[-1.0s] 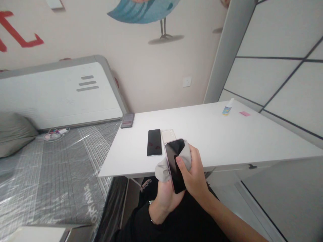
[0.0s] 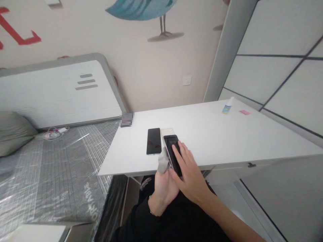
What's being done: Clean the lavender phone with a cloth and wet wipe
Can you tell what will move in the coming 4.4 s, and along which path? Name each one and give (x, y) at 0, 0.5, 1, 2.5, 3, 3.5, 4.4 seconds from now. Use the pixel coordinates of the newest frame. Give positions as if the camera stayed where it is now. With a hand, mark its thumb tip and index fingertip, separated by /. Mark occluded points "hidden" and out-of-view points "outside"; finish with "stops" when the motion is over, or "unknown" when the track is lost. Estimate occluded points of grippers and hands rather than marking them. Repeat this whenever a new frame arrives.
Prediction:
lavender phone: (175, 156) (176, 160) (177, 161) (181, 168) (175, 172) (181, 169) (179, 162)
gray cleaning cloth: (164, 161) (160, 161) (162, 158) (164, 149) (160, 149) (154, 155) (156, 157)
left hand: (166, 155)/(173, 149) (164, 154)/(172, 146) (165, 150)/(177, 150) (152, 152)/(166, 150) (140, 149)/(156, 142) (139, 149)/(160, 145) (145, 148)/(161, 142)
right hand: (171, 166)/(172, 145) (169, 189)/(169, 153) (179, 172)/(182, 152) (191, 169)/(180, 182) (180, 187)/(178, 167) (186, 183)/(187, 155) (179, 173)/(182, 153)

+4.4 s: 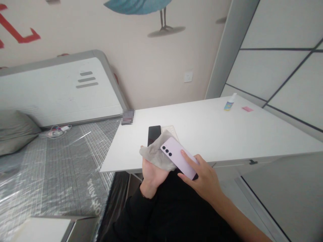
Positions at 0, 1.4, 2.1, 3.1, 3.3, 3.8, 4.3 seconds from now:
lavender phone: (180, 158) (186, 151) (183, 159) (180, 159) (182, 160) (187, 157) (182, 165)
gray cleaning cloth: (157, 154) (167, 158) (164, 161) (155, 154) (156, 154) (157, 156) (156, 152)
left hand: (146, 145)/(162, 139) (152, 147)/(169, 142) (152, 147)/(170, 144) (140, 145)/(164, 137) (142, 143)/(166, 137) (159, 152)/(162, 143) (155, 149)/(167, 144)
right hand: (179, 169)/(182, 150) (185, 163)/(187, 146) (185, 170)/(185, 151) (183, 170)/(182, 152) (184, 171)/(183, 151) (189, 168)/(189, 148) (186, 175)/(183, 155)

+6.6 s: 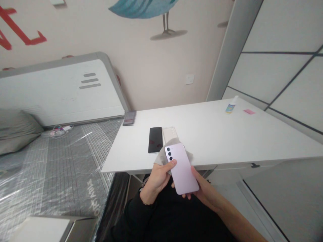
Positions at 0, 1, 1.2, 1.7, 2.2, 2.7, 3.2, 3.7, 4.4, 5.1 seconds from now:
lavender phone: (181, 169) (196, 178) (197, 179) (183, 167) (181, 170) (188, 146) (194, 146) (192, 177) (190, 146) (192, 146)
gray cleaning cloth: (163, 155) (185, 166) (186, 167) (173, 165) (166, 157) (187, 169) (189, 176) (181, 157) (190, 172) (191, 171)
left hand: (177, 159)/(175, 151) (197, 192)/(201, 176) (199, 192)/(198, 170) (185, 176)/(180, 153) (173, 159)/(171, 152) (203, 205)/(197, 167) (207, 215)/(204, 183) (201, 187)/(193, 157) (208, 215)/(203, 182) (211, 241)/(212, 186)
right hand: (188, 165)/(174, 177) (197, 161)/(179, 164) (199, 163)/(179, 162) (173, 180)/(175, 167) (189, 168)/(174, 164) (206, 163)/(180, 160) (221, 156)/(186, 156) (210, 162)/(181, 155) (217, 155)/(185, 158) (209, 159)/(185, 163)

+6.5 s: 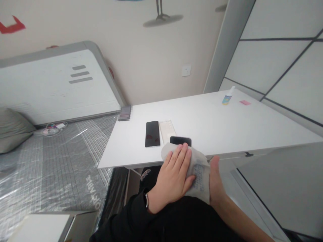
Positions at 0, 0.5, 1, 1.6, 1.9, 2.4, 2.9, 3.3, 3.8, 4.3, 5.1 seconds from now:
lavender phone: (181, 141) hidden hidden (184, 145) (185, 146) (184, 146) (179, 147) (174, 146) hidden hidden (176, 179)
gray cleaning cloth: (193, 172) (192, 170) (190, 167) (194, 175) (195, 176) (195, 176) (194, 174) (190, 173) (185, 167) (183, 164) (151, 146)
left hand: (195, 175)/(190, 149) (194, 172)/(189, 147) (191, 165)/(183, 139) (194, 183)/(190, 158) (196, 189)/(191, 161) (197, 189)/(191, 162) (195, 184)/(190, 159) (193, 179)/(189, 155) (190, 172)/(185, 148) (184, 166)/(179, 141) (142, 141)/(142, 155)

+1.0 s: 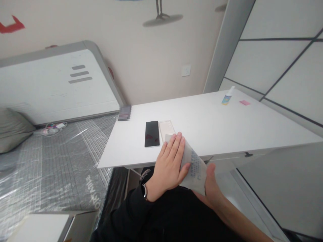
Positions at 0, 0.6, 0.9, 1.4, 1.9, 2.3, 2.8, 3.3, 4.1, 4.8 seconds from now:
lavender phone: hidden (183, 144) (184, 146) (184, 146) (178, 146) (173, 145) hidden hidden (175, 178) (188, 167)
gray cleaning cloth: (189, 166) (194, 175) (195, 175) (195, 175) (193, 173) (190, 172) (185, 166) (183, 163) (151, 145) (148, 149)
left hand: (191, 165)/(183, 138) (194, 182)/(190, 157) (196, 188)/(191, 161) (197, 189)/(191, 161) (195, 183)/(190, 159) (193, 178)/(189, 155) (189, 171)/(185, 147) (184, 165)/(179, 140) (141, 141)/(142, 154) (139, 144)/(137, 162)
right hand: (210, 161)/(181, 150) (214, 149)/(182, 145) (215, 148)/(183, 146) (213, 147)/(182, 147) (207, 151)/(180, 153) (204, 155)/(178, 156) (200, 156)/(174, 154) (195, 159)/(171, 156) (177, 170)/(164, 166) (191, 149)/(174, 150)

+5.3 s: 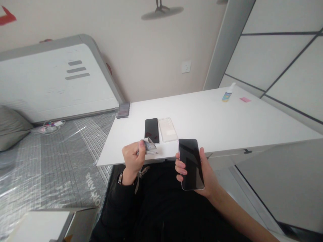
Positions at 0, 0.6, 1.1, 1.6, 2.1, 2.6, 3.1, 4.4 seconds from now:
lavender phone: (191, 164) (211, 137) (194, 134) (183, 139) (177, 139) (176, 136) (183, 161) (171, 147)
gray cleaning cloth: (149, 146) (166, 154) (178, 156) (169, 158) (172, 155) (168, 154) (172, 189) (166, 179)
clear phone case: (168, 130) (168, 130) (171, 134) (170, 135) (173, 136) (176, 136) (184, 162) (170, 148)
left hand: (142, 141)/(139, 159) (167, 148)/(167, 139) (176, 156)/(179, 145) (170, 156)/(172, 148) (178, 160)/(171, 144) (173, 152)/(168, 138) (183, 179)/(181, 164) (169, 166)/(166, 150)
right hand: (197, 147)/(178, 157) (206, 135)/(203, 141) (188, 133)/(187, 128) (180, 140)/(175, 127) (178, 140)/(179, 133) (178, 137)/(180, 125) (193, 141)/(183, 143) (177, 158)/(170, 151)

